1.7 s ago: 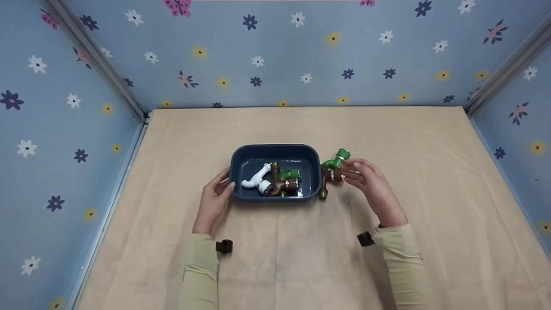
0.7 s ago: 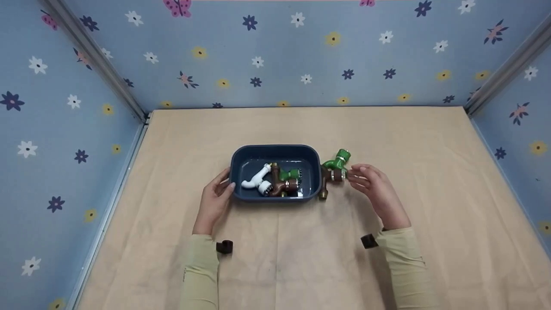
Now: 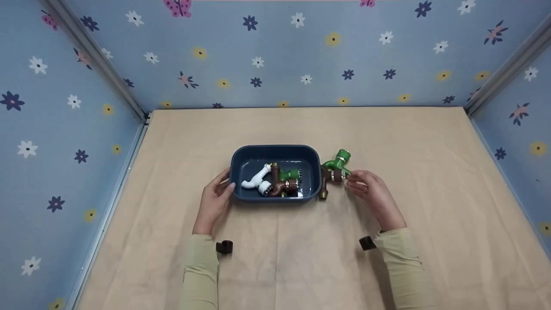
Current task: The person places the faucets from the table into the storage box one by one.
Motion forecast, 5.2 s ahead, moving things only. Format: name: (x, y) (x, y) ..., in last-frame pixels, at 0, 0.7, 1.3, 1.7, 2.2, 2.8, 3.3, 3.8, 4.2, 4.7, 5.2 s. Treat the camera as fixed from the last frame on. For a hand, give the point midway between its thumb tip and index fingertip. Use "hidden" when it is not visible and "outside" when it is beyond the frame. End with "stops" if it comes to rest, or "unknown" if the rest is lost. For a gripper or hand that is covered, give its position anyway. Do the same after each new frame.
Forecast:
right hand: (348, 170) (345, 172) (342, 172) (341, 170) (339, 165) (334, 161) (332, 160) (329, 159) (327, 165) (328, 168) (331, 173)

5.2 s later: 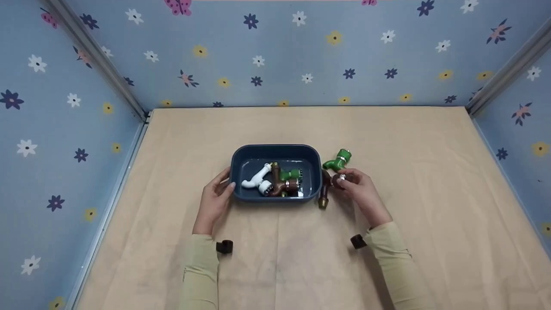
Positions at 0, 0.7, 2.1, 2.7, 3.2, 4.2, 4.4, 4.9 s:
brown faucet: (329, 183) (335, 191) (337, 184) (332, 180) (324, 177) (311, 172) (308, 172) (303, 172)
right hand: (332, 173) (341, 182) (346, 176) (341, 172) (333, 169) (319, 163) (316, 163) (310, 163)

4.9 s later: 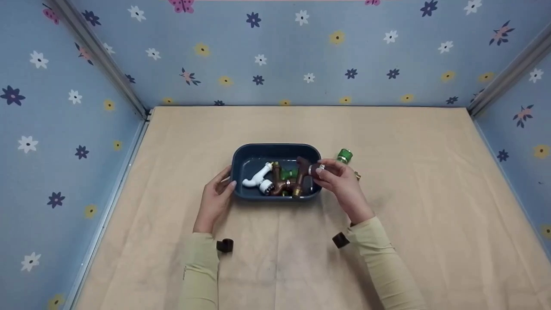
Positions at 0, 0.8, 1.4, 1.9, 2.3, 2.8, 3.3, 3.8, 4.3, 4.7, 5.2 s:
brown faucet: (304, 171) (294, 170) (288, 169) (282, 169) (280, 169) (278, 169) (276, 170) (273, 171) stops
right hand: (311, 163) (302, 161) (295, 160) (290, 161) (287, 161) (284, 163) (281, 163) stops

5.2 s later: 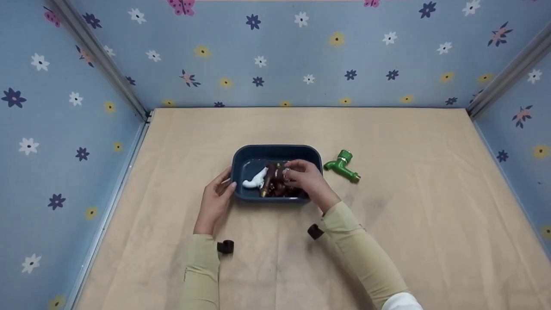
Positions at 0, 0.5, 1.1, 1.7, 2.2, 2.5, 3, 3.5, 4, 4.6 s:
right hand: (278, 166) (282, 162) (286, 162) (292, 162) (301, 161) (308, 162) (317, 162) (326, 160) (334, 160) (347, 162)

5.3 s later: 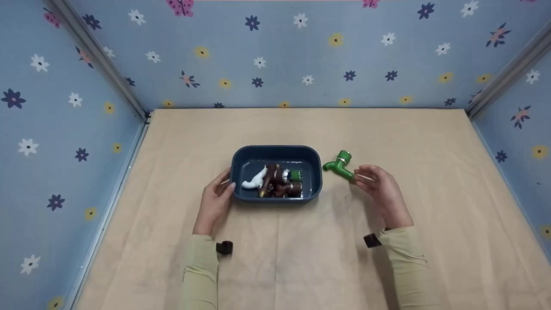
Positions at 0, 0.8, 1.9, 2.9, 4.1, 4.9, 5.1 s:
right hand: (358, 164) (362, 167) (358, 167) (358, 166) (347, 172) stops

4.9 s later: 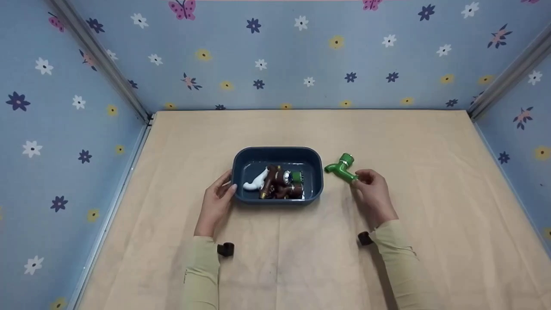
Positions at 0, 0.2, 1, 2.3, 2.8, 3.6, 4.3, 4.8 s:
green faucet: (342, 168) (342, 169) (343, 170) (350, 175) (348, 177) (332, 177) (314, 178) (299, 181)
right hand: (349, 174) (350, 174) (354, 174) (364, 179) (364, 182) (348, 179) (330, 180) (316, 180)

